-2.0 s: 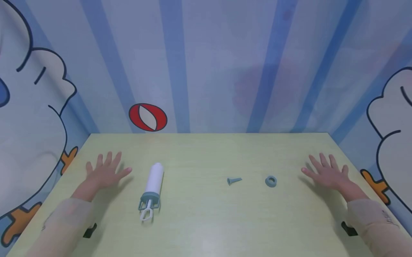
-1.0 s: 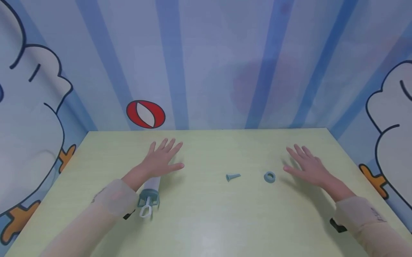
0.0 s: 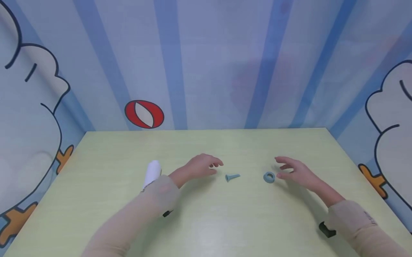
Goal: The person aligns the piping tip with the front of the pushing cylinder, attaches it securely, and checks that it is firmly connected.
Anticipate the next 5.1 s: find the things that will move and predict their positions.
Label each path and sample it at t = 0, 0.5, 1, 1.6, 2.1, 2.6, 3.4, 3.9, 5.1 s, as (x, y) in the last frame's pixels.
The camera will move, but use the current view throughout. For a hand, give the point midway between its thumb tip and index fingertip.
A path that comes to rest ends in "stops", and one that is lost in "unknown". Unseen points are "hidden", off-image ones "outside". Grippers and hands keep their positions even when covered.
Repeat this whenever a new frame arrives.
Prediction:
narrow teal piping tip: (232, 177) (232, 177) (233, 176) (233, 175) (233, 170) (230, 171) (236, 172) (236, 172) (240, 171)
teal coupler ring: (269, 177) (269, 177) (269, 177) (269, 176) (267, 174) (261, 167) (248, 167) (243, 169) (235, 173)
left hand: (218, 165) (223, 170) (226, 173) (226, 172) (225, 167) (222, 168) (228, 170) stops
right hand: (270, 162) (266, 167) (264, 170) (263, 171) (262, 168) (257, 164) (244, 164) (240, 164) (232, 169)

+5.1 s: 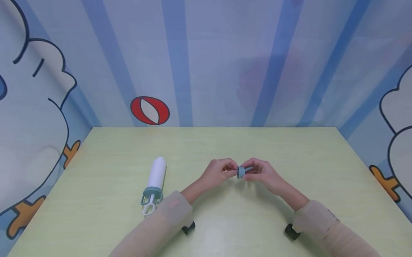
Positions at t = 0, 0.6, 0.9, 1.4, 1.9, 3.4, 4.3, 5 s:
white icing syringe cylinder with plunger: (155, 182) (155, 182) (155, 182) (155, 182) (155, 182) (156, 177) (183, 180) (196, 183)
narrow teal piping tip: (246, 171) (244, 173) (243, 174) (242, 176) (243, 177) (245, 173) (239, 172) (232, 174)
teal coupler ring: (241, 172) (238, 174) (237, 175) (237, 178) (237, 178) (240, 174) (233, 174) (227, 175)
left hand: (235, 169) (232, 170) (232, 171) (227, 174) (202, 170) (166, 161) (194, 170) (207, 176)
right hand: (238, 168) (235, 170) (235, 171) (236, 174) (235, 174) (237, 171) (231, 170) (225, 171)

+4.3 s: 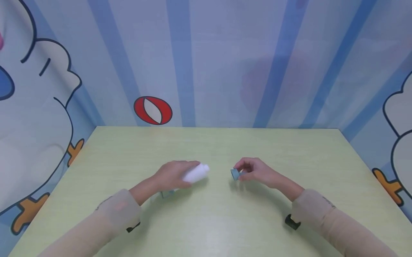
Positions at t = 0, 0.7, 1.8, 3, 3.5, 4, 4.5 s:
white icing syringe cylinder with plunger: (185, 179) (199, 182) (200, 182) (199, 178) stops
narrow teal piping tip: (241, 173) (234, 174) (231, 176) (233, 175) (233, 175) (233, 174) hidden
teal coupler ring: (235, 174) (229, 175) (225, 177) stops
left hand: (196, 170) (209, 177) stops
right hand: (233, 170) (227, 172) (224, 173) (223, 173) (223, 166) (223, 170) (224, 165)

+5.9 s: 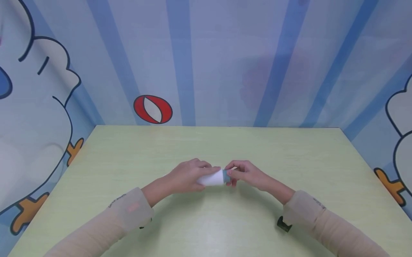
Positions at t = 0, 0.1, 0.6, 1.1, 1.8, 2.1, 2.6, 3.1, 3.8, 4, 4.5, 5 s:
white icing syringe cylinder with plunger: (200, 178) (200, 178) (201, 179) (201, 178) (205, 168) (206, 165) (206, 165) (204, 163) stops
narrow teal piping tip: hidden hidden (235, 175) (235, 174) (236, 167) (234, 164) (233, 165) (233, 163) stops
teal coupler ring: (227, 176) (227, 175) (227, 175) (227, 175) (229, 167) (228, 164) stops
left hand: (212, 174) (211, 174) (212, 174) (212, 174) (214, 165) (214, 162) (212, 161) (208, 161) (205, 160) (203, 159) (200, 159) (198, 159)
right hand: (223, 169) (223, 167) (224, 172) (224, 172) (226, 165) (225, 163) (225, 163) (224, 161) (227, 160) (229, 160) (233, 160) (236, 160)

